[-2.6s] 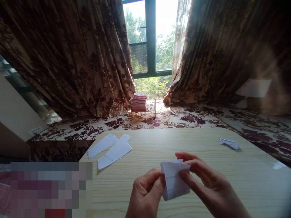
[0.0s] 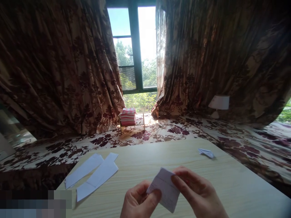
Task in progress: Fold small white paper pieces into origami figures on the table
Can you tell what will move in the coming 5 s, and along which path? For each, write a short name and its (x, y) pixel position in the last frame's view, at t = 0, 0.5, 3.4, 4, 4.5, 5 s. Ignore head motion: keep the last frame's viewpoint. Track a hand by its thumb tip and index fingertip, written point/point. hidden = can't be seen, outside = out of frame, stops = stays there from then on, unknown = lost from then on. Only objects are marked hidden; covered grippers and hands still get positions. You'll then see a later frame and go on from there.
creased white paper piece: (165, 189) (162, 181) outside (154, 217) (72, 194) (65, 178)
narrow white paper scrap: hidden hidden outside (158, 208) (79, 179) hidden
right hand: (172, 177)/(170, 182) (177, 180)/(173, 178) (197, 202)/(209, 217) (158, 196)/(157, 194) (106, 176)/(107, 177) (90, 176)/(91, 172)

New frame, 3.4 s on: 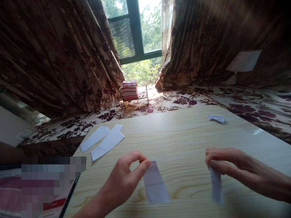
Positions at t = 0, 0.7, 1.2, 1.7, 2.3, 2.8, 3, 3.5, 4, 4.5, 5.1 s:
creased white paper piece: (156, 183) (157, 174) (76, 160) (74, 148) hidden hidden hidden hidden hidden hidden hidden
narrow white paper scrap: (216, 183) (162, 167) (80, 148) hidden hidden hidden hidden hidden hidden hidden hidden
white paper slip with printed text: (110, 138) (110, 138) (110, 138) (110, 138) (104, 147) (110, 137) (128, 136) (182, 159) (165, 152) (162, 144) (168, 149)
left hand: (147, 159)/(146, 168) (155, 150)/(155, 161) (86, 156)/(91, 158) (69, 144)/(72, 142) (76, 142)/(78, 140) (95, 137)/(106, 135) (124, 138)/(131, 136) (174, 144)/(180, 150) (165, 141)/(167, 143) (157, 136)/(163, 136) (161, 144)/(169, 147)
right hand: (203, 160)/(213, 171) (162, 158)/(160, 155) (108, 144)/(110, 145) (96, 145)/(97, 142) (97, 146)/(99, 144) (102, 129)/(104, 126) (123, 131)/(123, 129) (179, 143)/(177, 150) (166, 138)/(166, 140) (169, 144)/(172, 156) (174, 144)/(175, 150)

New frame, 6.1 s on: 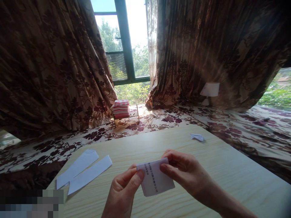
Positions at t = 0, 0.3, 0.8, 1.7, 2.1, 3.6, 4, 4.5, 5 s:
white paper slip with printed text: (156, 177) (154, 176) (155, 174) (155, 178) (159, 177) (156, 168) (157, 165) (157, 176) (163, 163)
left hand: (145, 171)/(147, 171) (145, 170)/(150, 173) (147, 173)/(151, 171) (142, 180)/(146, 181) (148, 177)/(153, 179) (151, 168)/(158, 173) (152, 165)/(160, 169) (146, 167)/(149, 179) (134, 168)/(135, 177)
right hand: (159, 166)/(163, 174) (159, 164)/(164, 173) (156, 163)/(164, 173) (155, 169)/(158, 178) (156, 168)/(156, 156) (158, 152)/(158, 159) (161, 149)/(160, 151) (153, 158)/(150, 156) (158, 146)/(160, 154)

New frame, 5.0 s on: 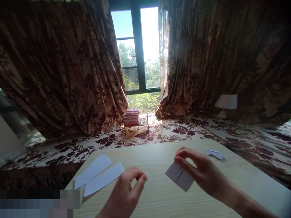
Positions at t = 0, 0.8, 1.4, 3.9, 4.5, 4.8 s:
white paper slip with printed text: (181, 176) (156, 196) (172, 201) (174, 201) (175, 203) (176, 205)
left hand: (150, 176)/(151, 186) (151, 183)/(152, 198) (164, 192)/(168, 193) outside/(168, 217) outside outside
right hand: (175, 157)/(177, 165) (185, 164)/(187, 171) (174, 191)/(176, 200) outside outside outside

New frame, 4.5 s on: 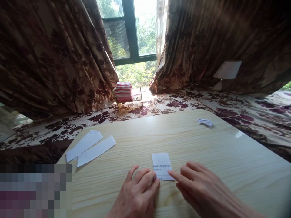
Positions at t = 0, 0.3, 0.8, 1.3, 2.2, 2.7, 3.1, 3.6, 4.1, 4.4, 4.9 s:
white paper slip with printed text: (162, 167) (163, 168) (163, 168) (162, 168) (162, 170) (155, 158) (151, 150) (154, 163) (152, 160) (151, 157) (151, 156)
left hand: (151, 189)/(161, 182) (153, 190)/(163, 181) (151, 187)/(163, 182) (150, 191)/(162, 183) (150, 192)/(160, 184) (150, 158)/(157, 158) (148, 149)/(156, 152) (151, 157)/(160, 160) (148, 156)/(156, 161) (148, 155)/(155, 159) (149, 154)/(158, 155)
right hand: (179, 182)/(174, 183) (175, 194)/(167, 187) (183, 158)/(176, 157) (163, 165)/(159, 155) (162, 163)/(162, 161) (153, 154)/(154, 157) (153, 151)/(153, 147) (160, 151)/(154, 156) (163, 152)/(148, 158) (162, 151)/(148, 157) (162, 151)/(151, 159)

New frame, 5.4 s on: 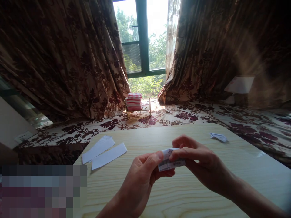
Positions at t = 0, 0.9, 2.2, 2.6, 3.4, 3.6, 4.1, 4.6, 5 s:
white paper slip with printed text: (171, 160) (166, 153) (177, 161) (175, 166) (173, 179) (173, 179) stops
left hand: (164, 152)/(176, 160) (164, 152)/(169, 150) (166, 158)/(169, 169) (167, 163)/(172, 175) (165, 175)/(166, 179) (168, 178)/(173, 176) (168, 183)/(172, 176) (166, 182)/(171, 177) (167, 174)/(171, 174)
right hand: (181, 156)/(170, 162) (178, 148)/(169, 141) (180, 154)/(184, 161) (173, 161)/(178, 171) (176, 173)/(179, 180) (176, 173)/(178, 178) (181, 182)/(173, 173) (185, 185)/(177, 179) (188, 186)/(177, 173)

